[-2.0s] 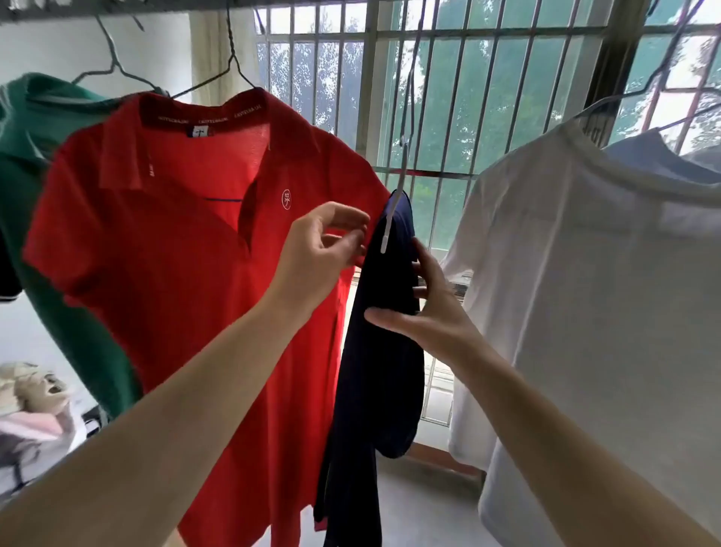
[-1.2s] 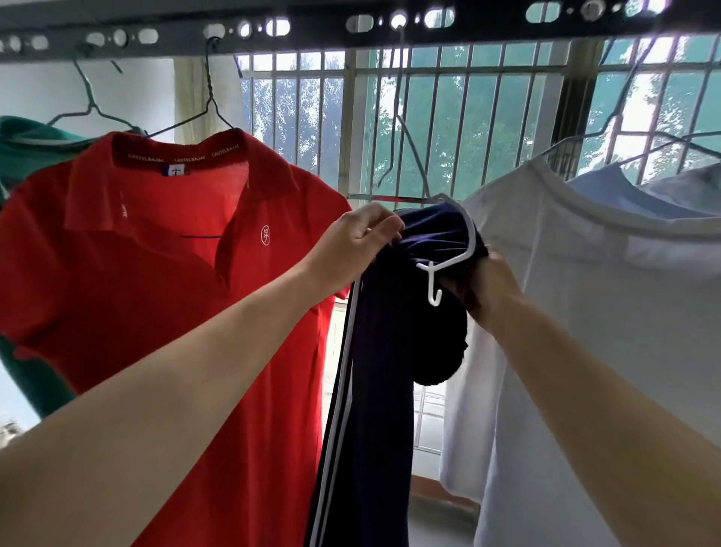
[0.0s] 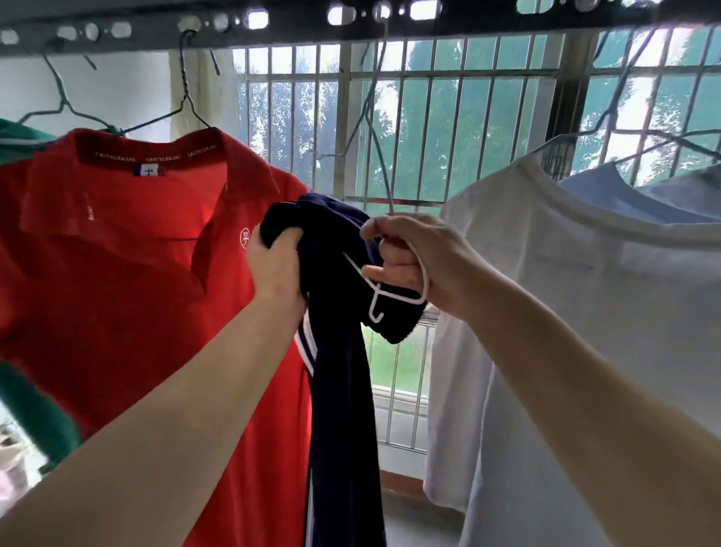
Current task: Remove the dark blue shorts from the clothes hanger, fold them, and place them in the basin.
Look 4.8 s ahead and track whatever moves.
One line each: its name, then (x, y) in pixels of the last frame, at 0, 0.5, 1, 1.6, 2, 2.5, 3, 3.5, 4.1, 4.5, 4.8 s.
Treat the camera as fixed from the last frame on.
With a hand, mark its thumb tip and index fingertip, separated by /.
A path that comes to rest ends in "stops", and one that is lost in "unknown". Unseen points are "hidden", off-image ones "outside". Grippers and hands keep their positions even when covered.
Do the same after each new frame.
dark blue shorts with white stripes: (338, 333) (286, 299) (230, 372) (275, 519) outside outside outside outside outside outside outside
white wire clothes hanger: (389, 203) (378, 185) (404, 218) (271, 283) stops
left hand: (301, 234)/(294, 217) (256, 186)/(249, 160) (174, 270)/(176, 271) (240, 412)/(253, 410) (246, 443)/(265, 435) (234, 470)/(242, 457) (240, 527)/(256, 488) (293, 522)/(302, 424) (316, 454)/(315, 431) (319, 452)/(310, 430) (313, 428)/(302, 409)
right hand: (373, 225)/(363, 237) (354, 233)/(349, 243) (402, 241)/(378, 268) (355, 439)/(328, 472) (332, 483)/(312, 511) (322, 503)/(311, 511) (291, 454)/(282, 477) (286, 446)/(284, 451) (373, 432)/(376, 427) (351, 406)/(342, 383) (340, 461)/(346, 416)

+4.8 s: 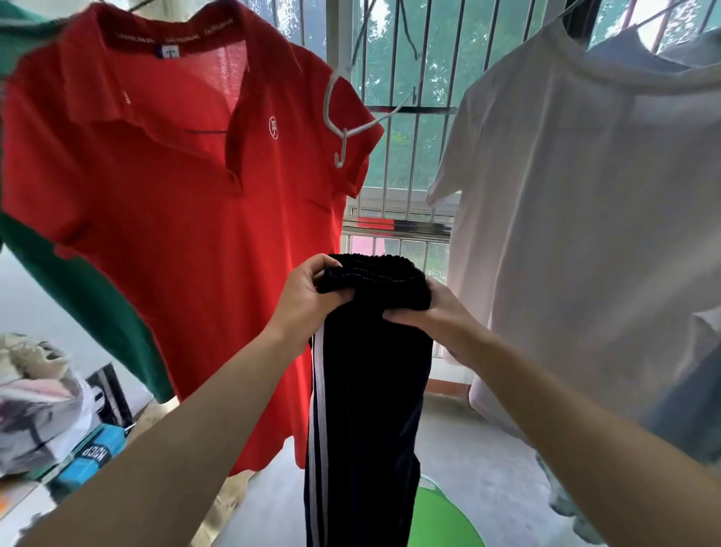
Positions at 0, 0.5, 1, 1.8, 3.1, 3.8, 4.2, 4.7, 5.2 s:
dark blue shorts with white stripes: (368, 395) (378, 396) (377, 420) (330, 485) (368, 487) (356, 461) (372, 486) (378, 473) (403, 479)
left hand: (355, 293)/(346, 275) (337, 410)/(336, 398) (315, 380)/(331, 385) (273, 366)/(284, 365) (301, 420)/(313, 404) (290, 392)/(292, 386) (305, 392)/(328, 367) (316, 403)/(333, 366) (361, 396)/(377, 374)
right hand: (381, 315)/(383, 283) (392, 284)/(389, 272) (437, 290)/(420, 307) (356, 441)/(352, 445) (410, 441)/(400, 421) (413, 369)/(425, 329) (443, 423)/(426, 387) (442, 372)/(443, 343) (484, 404)/(462, 364)

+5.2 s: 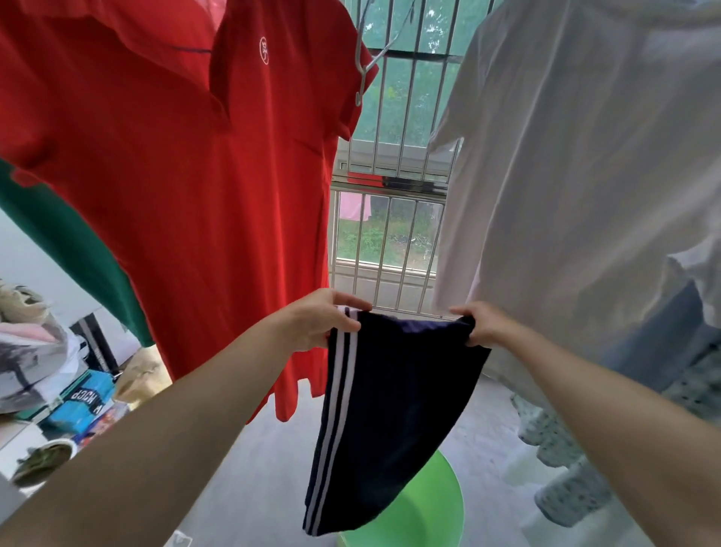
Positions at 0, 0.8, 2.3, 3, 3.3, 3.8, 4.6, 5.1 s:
dark blue shorts with white stripes: (392, 406) (392, 412) (344, 366) (340, 388) (336, 379) (373, 372) (378, 374) (350, 388)
left hand: (356, 330)/(371, 312) (328, 360)/(337, 339) (323, 255)/(326, 261) (319, 249)/(322, 257) (290, 262)/(291, 269) (254, 274)/(271, 280) (326, 361)/(331, 348) (307, 303)/(316, 301)
right hand: (468, 343)/(449, 309) (427, 350)/(423, 324) (408, 364)/(411, 336) (385, 379)/(379, 376) (392, 343)/(384, 339) (384, 274)/(375, 281) (431, 260)/(410, 268) (421, 319)/(412, 337)

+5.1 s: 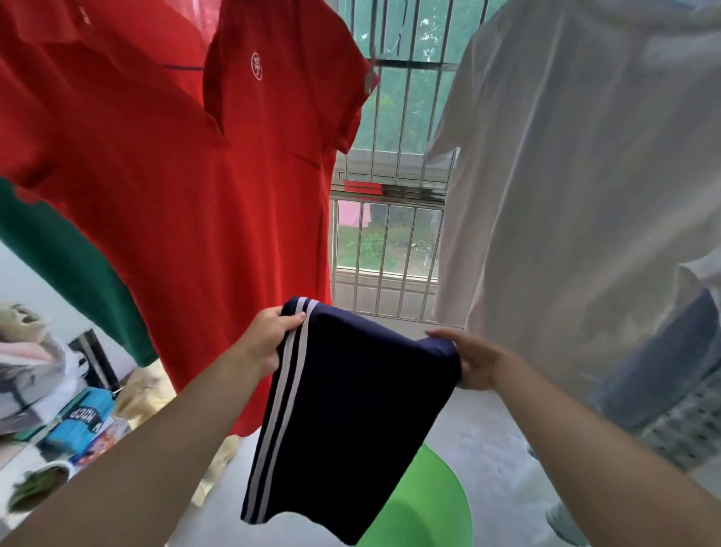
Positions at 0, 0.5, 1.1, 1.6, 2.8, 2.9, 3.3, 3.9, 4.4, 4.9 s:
dark blue shorts with white stripes: (349, 406) (339, 410) (379, 420) (392, 399) (378, 390) (378, 392) (355, 402) (359, 441) (396, 472) (403, 493)
left hand: (303, 319)/(312, 316) (279, 327)/(280, 327) (307, 357)/(321, 350) (322, 379)/(343, 334) (341, 354)/(339, 330) (335, 373)/(336, 349) (295, 343)/(306, 350) (313, 394)/(322, 390) (356, 438)/(365, 436) (370, 471)/(378, 469)
right hand: (421, 333)/(412, 350) (406, 340)/(405, 309) (414, 367)/(410, 318) (423, 334)/(415, 314) (429, 333)/(427, 323) (428, 333)/(428, 324) (412, 344)/(413, 344) (416, 401)/(420, 401) (445, 460)/(446, 455) (446, 489)/(438, 488)

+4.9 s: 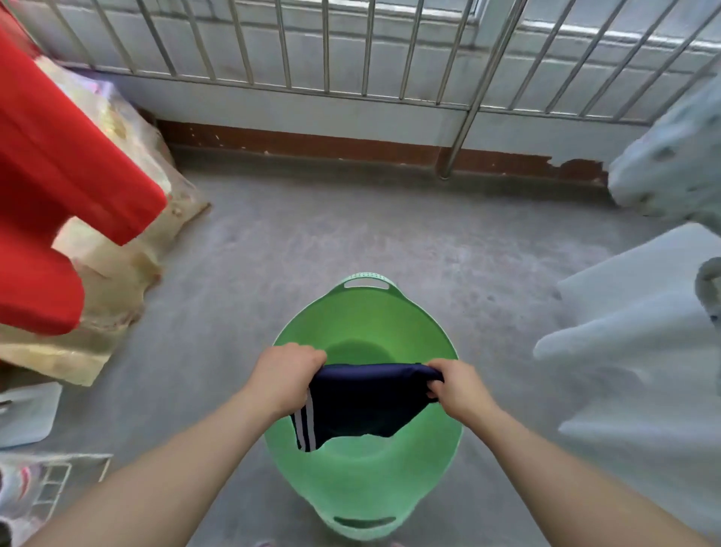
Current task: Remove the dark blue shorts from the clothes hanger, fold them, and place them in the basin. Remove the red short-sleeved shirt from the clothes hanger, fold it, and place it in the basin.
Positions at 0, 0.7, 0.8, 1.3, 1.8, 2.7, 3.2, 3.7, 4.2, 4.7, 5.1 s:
dark blue shorts with white stripes: (360, 400) (362, 385) (360, 401) (360, 404) (353, 392) (353, 414) (353, 414) (353, 414) hidden hidden hidden
left hand: (300, 374)/(314, 369) (319, 411)/(325, 404) (314, 423)/(318, 419) (339, 392)/(325, 362) (330, 388)/(329, 353) (330, 387)/(340, 387) (291, 388)/(301, 387) (45, 436)/(60, 438) unknown
right hand: (437, 386)/(424, 386) (401, 420)/(395, 410) (390, 424)/(390, 411) (378, 407)/(382, 392) (379, 397)/(379, 368) (368, 387)/(357, 383) (324, 378)/(310, 382) (133, 359)/(98, 392) unknown

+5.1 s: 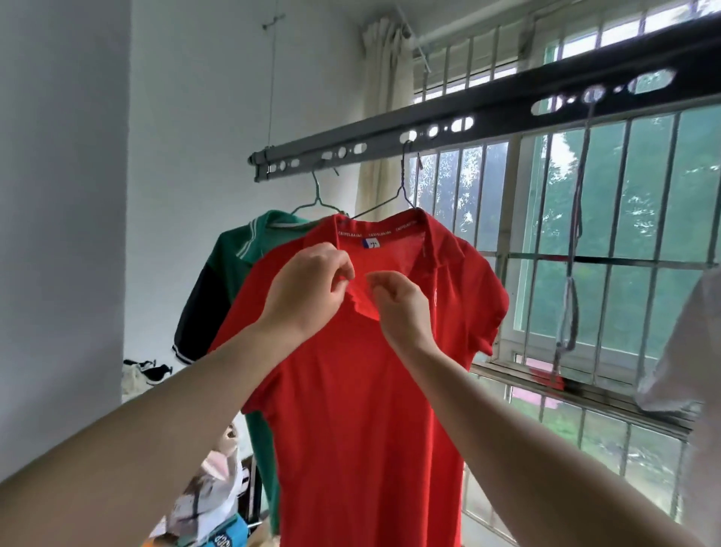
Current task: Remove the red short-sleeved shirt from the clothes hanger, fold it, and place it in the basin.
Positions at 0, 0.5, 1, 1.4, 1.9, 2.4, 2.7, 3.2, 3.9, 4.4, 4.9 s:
red short-sleeved shirt: (366, 378) (370, 361) (400, 359) (405, 367) (386, 380) (373, 390) (367, 410) (328, 462) outside outside outside
purple wire clothes hanger: (398, 201) (398, 201) (398, 213) (395, 226) (377, 230) (346, 233) (342, 221) stops
left hand: (344, 280)/(350, 278) (310, 252)/(309, 234) (293, 283)/(319, 270) (294, 310)/(320, 287) (292, 304)/(299, 302) (325, 279)/(335, 283) (340, 288)/(348, 292) (358, 335)/(362, 341) (326, 434)/(327, 441) (350, 473)/(345, 475) outside/(409, 534)
right hand: (379, 289)/(363, 277) (354, 247)/(344, 234) (335, 241)/(341, 252) (346, 243)/(345, 262) (339, 232)/(332, 243) (349, 217)/(330, 239) (399, 295)/(427, 279) (362, 421)/(373, 403) (426, 507)/(428, 524) (442, 463)/(454, 491) (475, 430)/(497, 475)

